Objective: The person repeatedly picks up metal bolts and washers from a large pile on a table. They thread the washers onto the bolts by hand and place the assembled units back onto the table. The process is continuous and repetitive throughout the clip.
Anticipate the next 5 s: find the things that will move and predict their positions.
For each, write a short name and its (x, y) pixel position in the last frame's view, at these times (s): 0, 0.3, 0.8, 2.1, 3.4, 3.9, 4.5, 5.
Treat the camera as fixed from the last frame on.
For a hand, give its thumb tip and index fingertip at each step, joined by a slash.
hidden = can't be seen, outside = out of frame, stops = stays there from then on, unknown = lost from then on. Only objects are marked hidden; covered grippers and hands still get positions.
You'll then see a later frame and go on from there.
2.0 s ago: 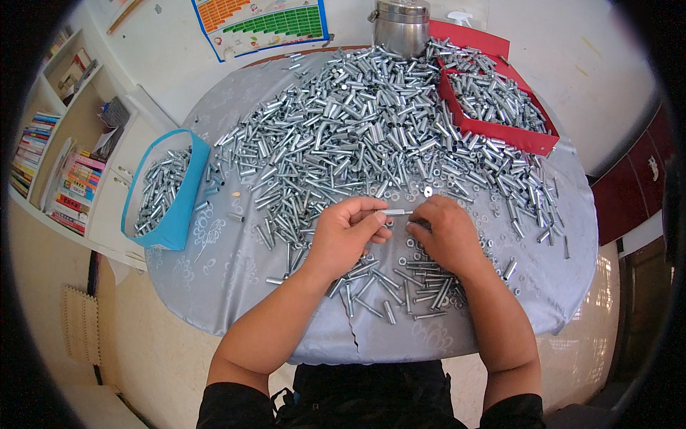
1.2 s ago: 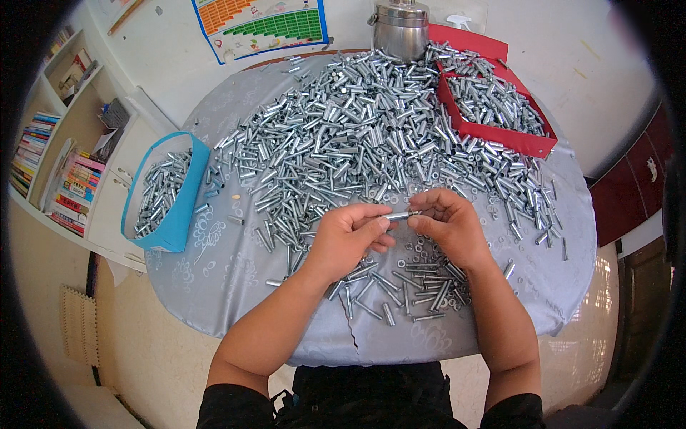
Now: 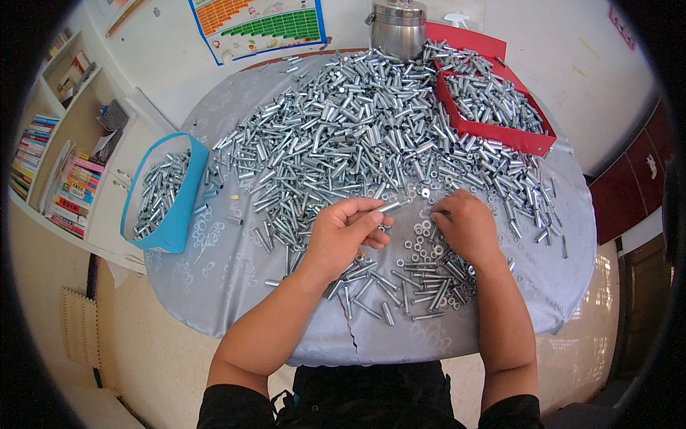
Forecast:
right hand: (438, 216)/(440, 212) (438, 214)/(441, 210) (431, 205)/(434, 203) (418, 233)/(418, 222) (419, 221)/(422, 215) (415, 216)/(415, 206) (419, 208)/(420, 222) (415, 211)/(416, 217)

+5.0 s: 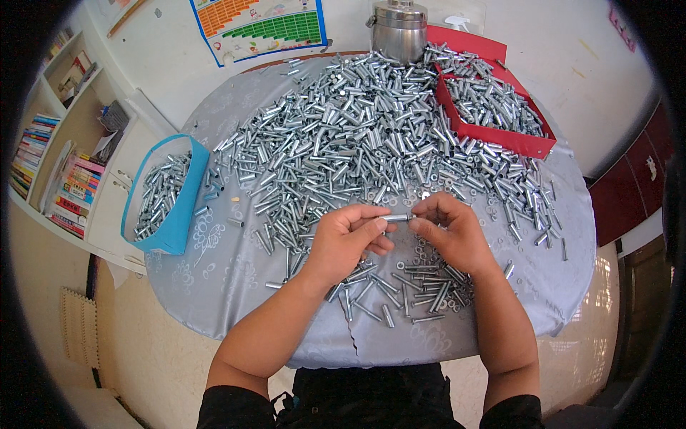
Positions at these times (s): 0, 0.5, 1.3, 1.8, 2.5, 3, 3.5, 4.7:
left hand: (381, 222)/(388, 213) (381, 222)/(388, 213) (381, 222)/(388, 213) (381, 223)/(389, 215) (385, 225)/(391, 218) (358, 205)/(365, 198) (351, 201)/(358, 194) (339, 241)/(345, 236)
right hand: (415, 215)/(417, 220) (413, 215)/(416, 224) (411, 223)/(414, 223) (409, 229)/(412, 223) (414, 220)/(412, 219) (491, 164)/(474, 147) (439, 194)/(429, 198) (458, 178)/(450, 185)

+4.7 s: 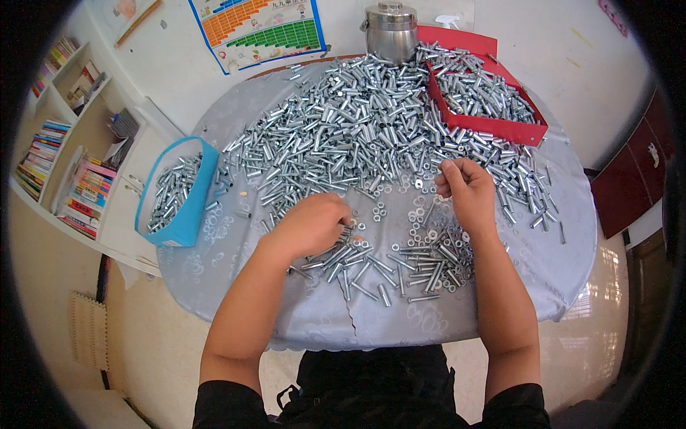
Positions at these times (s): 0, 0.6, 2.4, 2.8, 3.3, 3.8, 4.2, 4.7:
thin silver bolt: hidden (351, 206) (383, 201) (384, 202) (381, 198) (382, 204) (382, 210) (383, 204)
silver metal sleeve: hidden hidden (417, 190) (411, 189) (404, 191) (399, 197) (389, 208) (390, 200)
left hand: (339, 228)/(344, 224) (357, 187)/(359, 184) (367, 204)/(376, 198) (368, 204)/(377, 199) (363, 202)/(372, 196) (371, 209)/(380, 197) stops
right hand: (446, 164)/(440, 171) (413, 192)/(412, 174) (424, 181)/(414, 173) (422, 182)/(417, 177) (416, 189)/(412, 183) (409, 201)/(409, 193) (401, 210)/(407, 210) (421, 184)/(422, 197)

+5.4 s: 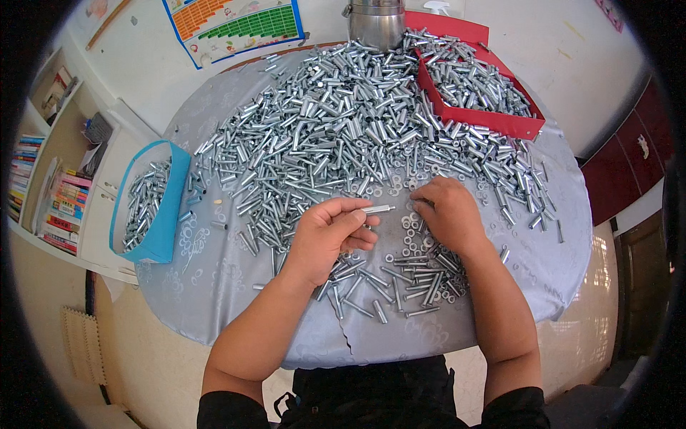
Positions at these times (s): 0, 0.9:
right hand: (419, 206)/(419, 198) (398, 216)/(398, 207)

